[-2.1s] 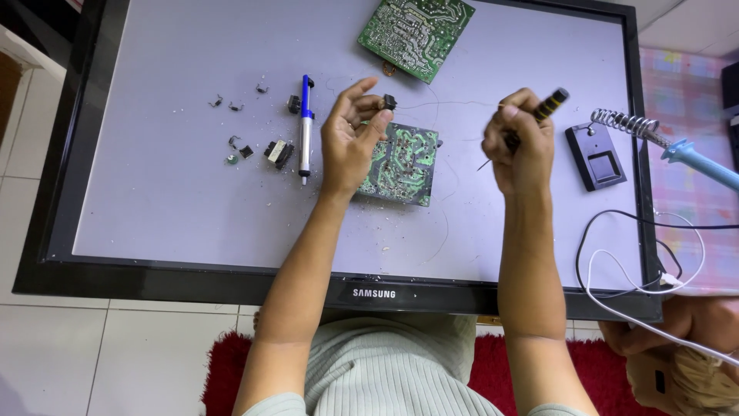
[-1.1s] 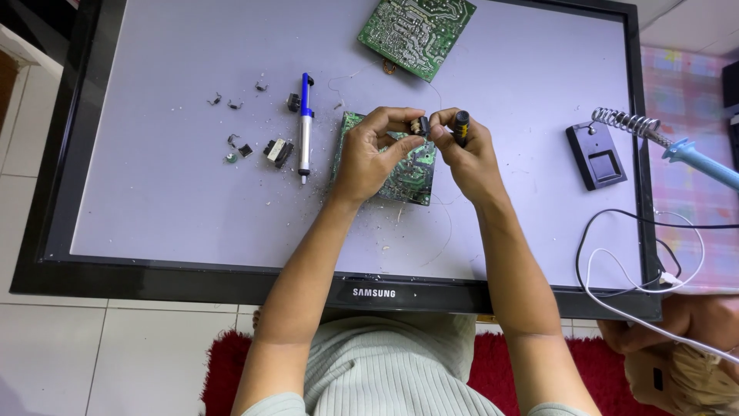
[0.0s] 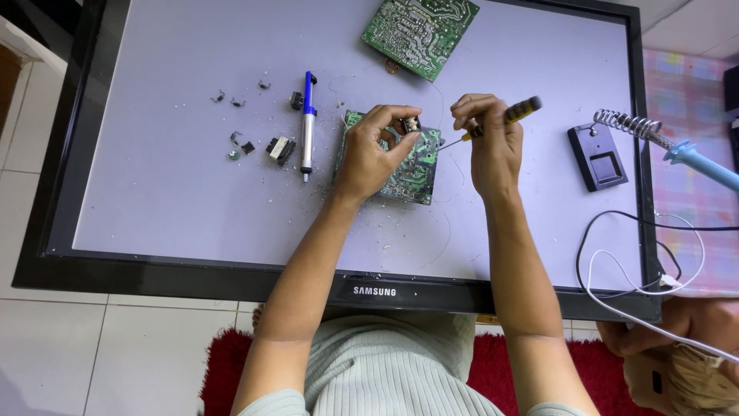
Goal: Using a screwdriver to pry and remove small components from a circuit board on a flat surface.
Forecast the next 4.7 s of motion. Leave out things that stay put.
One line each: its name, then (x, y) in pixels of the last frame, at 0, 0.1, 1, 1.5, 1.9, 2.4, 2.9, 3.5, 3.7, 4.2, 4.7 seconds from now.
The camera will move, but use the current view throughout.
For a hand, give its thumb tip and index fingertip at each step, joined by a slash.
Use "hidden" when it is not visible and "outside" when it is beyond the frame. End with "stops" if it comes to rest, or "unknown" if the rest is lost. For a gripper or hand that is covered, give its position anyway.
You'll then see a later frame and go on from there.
black and yellow screwdriver: (491, 124) (493, 124) (493, 145) (453, 126) (493, 114) (531, 110) (466, 136) (452, 151) stops
small black coil component: (410, 125) (410, 125) (414, 133) (420, 133) (426, 139) (421, 140) (419, 132) (415, 130) (417, 132) (423, 136) (424, 136)
thin copper wire: (441, 109) (440, 113) (435, 118) (437, 107) (452, 122) (472, 116) (459, 101) (457, 100) (456, 100) (488, 72) (486, 70)
left hand: (416, 134)/(419, 111) (415, 134)/(417, 113) (417, 140)/(420, 123) (423, 140)/(426, 121) (431, 147)/(434, 129) (425, 146)/(428, 136) (424, 140)/(429, 117) (425, 138)/(428, 117) (426, 140)/(429, 119) (431, 144)/(435, 121) (430, 145)/(436, 122)
right hand: (500, 102)/(460, 111) (523, 105)/(470, 111) (464, 125)/(450, 124) (426, 125)/(428, 117) (478, 95)/(461, 104) (497, 89)/(549, 56) (438, 124)/(443, 125) (416, 155)/(446, 90) (425, 134)/(436, 118) (436, 128)/(435, 128) (437, 130)/(439, 132)

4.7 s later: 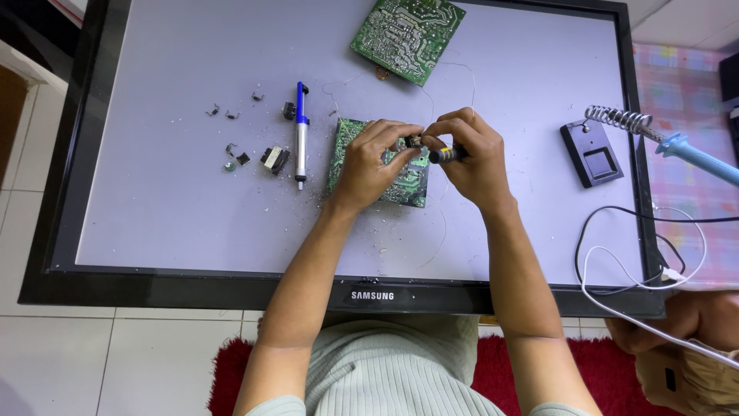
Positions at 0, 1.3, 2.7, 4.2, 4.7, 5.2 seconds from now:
black and yellow screwdriver: (446, 155) (442, 140) (448, 151) (468, 124) (459, 137) (455, 144)
thin copper wire: (470, 74) (471, 85) (418, 110) (413, 110) (424, 101) (421, 101)
left hand: (420, 149)/(424, 127) (420, 156)/(418, 150) (399, 123)/(388, 141) (399, 128)/(392, 134) stops
right hand: (425, 134)/(427, 136) (416, 145)/(423, 144) (431, 154)/(438, 140) (479, 117)/(473, 120) (458, 133)/(455, 130) (456, 146)/(453, 139)

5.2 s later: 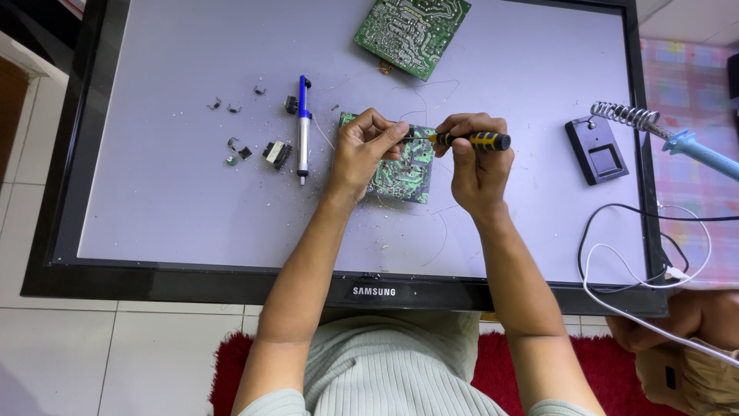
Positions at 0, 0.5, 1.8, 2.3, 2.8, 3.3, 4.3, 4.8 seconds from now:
black and yellow screwdriver: (460, 139) (460, 132) (480, 143) (491, 120) (464, 140) (484, 133) (454, 123) (452, 119)
small black coil component: (408, 134) (414, 141) (399, 120) (402, 111) (380, 102) (404, 115) (423, 129) (418, 125)
thin copper wire: (425, 95) (419, 104) hidden hidden hidden (449, 155) (445, 184) hidden
left hand: (405, 124)/(396, 134) (414, 130)/(406, 137) (394, 115)/(391, 119) (399, 113)/(390, 110) (374, 107)/(375, 92) (401, 123)/(401, 105) (423, 140)/(421, 119) (418, 135)/(414, 117)
right hand: (460, 141)/(457, 134) (462, 130)/(454, 127) (465, 151)/(461, 156) (467, 108)/(477, 99) (454, 148)/(453, 135) (448, 137)/(448, 120) (428, 136)/(429, 133) (430, 134)/(425, 131)

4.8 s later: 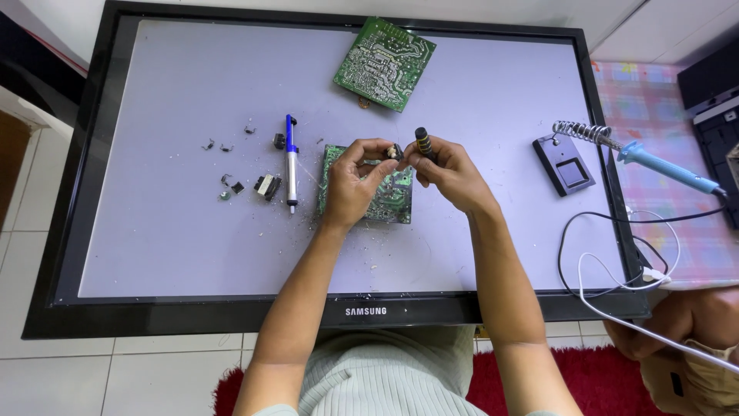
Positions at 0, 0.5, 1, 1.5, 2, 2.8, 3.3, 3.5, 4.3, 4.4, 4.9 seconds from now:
black and yellow screwdriver: (425, 146) (411, 157) (411, 155) (390, 161) (393, 157) (389, 171) (402, 160) (408, 160) (421, 160) (417, 163) (484, 156)
small black coil component: (395, 153) (394, 156) (384, 150) (372, 157) (378, 158) (368, 155) (383, 163) (387, 160) (378, 157) (378, 160) (372, 163)
left hand: (395, 162)/(390, 146) (392, 165)/(388, 148) (381, 159)/(380, 146) (370, 165)/(368, 153) (372, 164)/(372, 155) (357, 159)/(361, 156) (375, 165)/(377, 161) (382, 172)/(384, 164) (371, 159)/(373, 154) stops
right hand: (407, 160)/(402, 158) (396, 169)/(398, 153) (391, 156)/(391, 150) (377, 165)/(379, 162) (379, 169)/(381, 163) (373, 184)/(375, 178) (379, 164)/(378, 147) (389, 157)/(388, 156) (394, 153)/(385, 137) (382, 159)/(379, 150) (496, 122)/(492, 113)

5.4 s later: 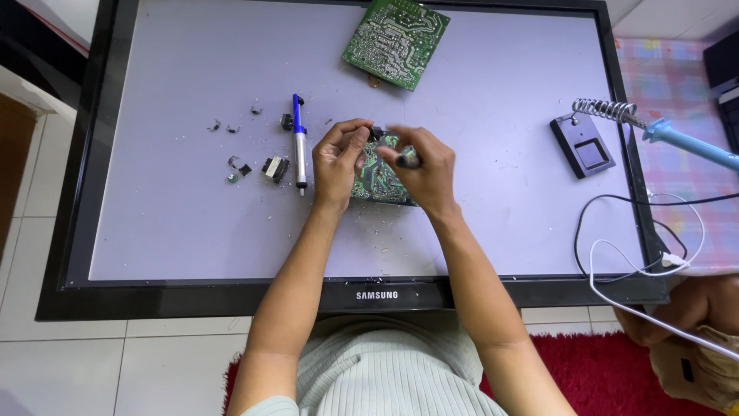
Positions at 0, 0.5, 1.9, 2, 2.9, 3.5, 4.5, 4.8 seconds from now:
black and yellow screwdriver: (408, 161) (453, 132) (450, 124) (443, 126) stops
small black coil component: (376, 133) (437, 111) (447, 128) (447, 128) (388, 130) (372, 119) (284, 152) (284, 152)
thin copper wire: (415, 126) (408, 129) (346, 98) (346, 98) (327, 104) hidden (376, 136) (408, 133)
left hand: (362, 130)/(369, 124) (385, 147)/(387, 147) (286, 123)/(294, 123) (287, 123)/(295, 124) (373, 133)/(381, 124) (381, 155)/(390, 153) (352, 130)/(361, 126) (372, 139)/(382, 136)
right hand: (374, 148)/(387, 132) (430, 115)/(437, 102) (464, 135)/(471, 111) (464, 132)/(467, 112) (388, 139)/(384, 116) (376, 127)/(376, 102) (393, 151)/(393, 154) (474, 143)/(457, 150)

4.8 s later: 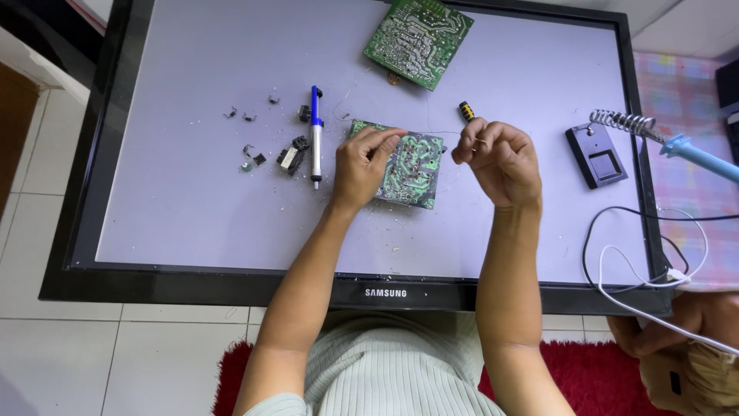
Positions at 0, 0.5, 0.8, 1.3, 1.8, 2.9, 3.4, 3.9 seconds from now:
thin copper wire: (432, 132) (452, 137) (463, 155) (487, 155) (406, 148) (405, 143) (415, 155) (400, 145)
left hand: (394, 135)/(404, 133) (411, 149)/(398, 116) (460, 194)/(461, 170) (432, 175)/(440, 179) (410, 156)/(417, 155) (395, 140)/(399, 131) (417, 163)/(421, 153) (394, 139)/(396, 129)
right hand: (499, 146)/(480, 152) (504, 115)/(493, 112) (510, 112)/(494, 111) (559, 105)/(550, 110) (413, 145)/(401, 144) (402, 161)/(400, 164) (415, 145)/(414, 147) (400, 159)/(394, 160)

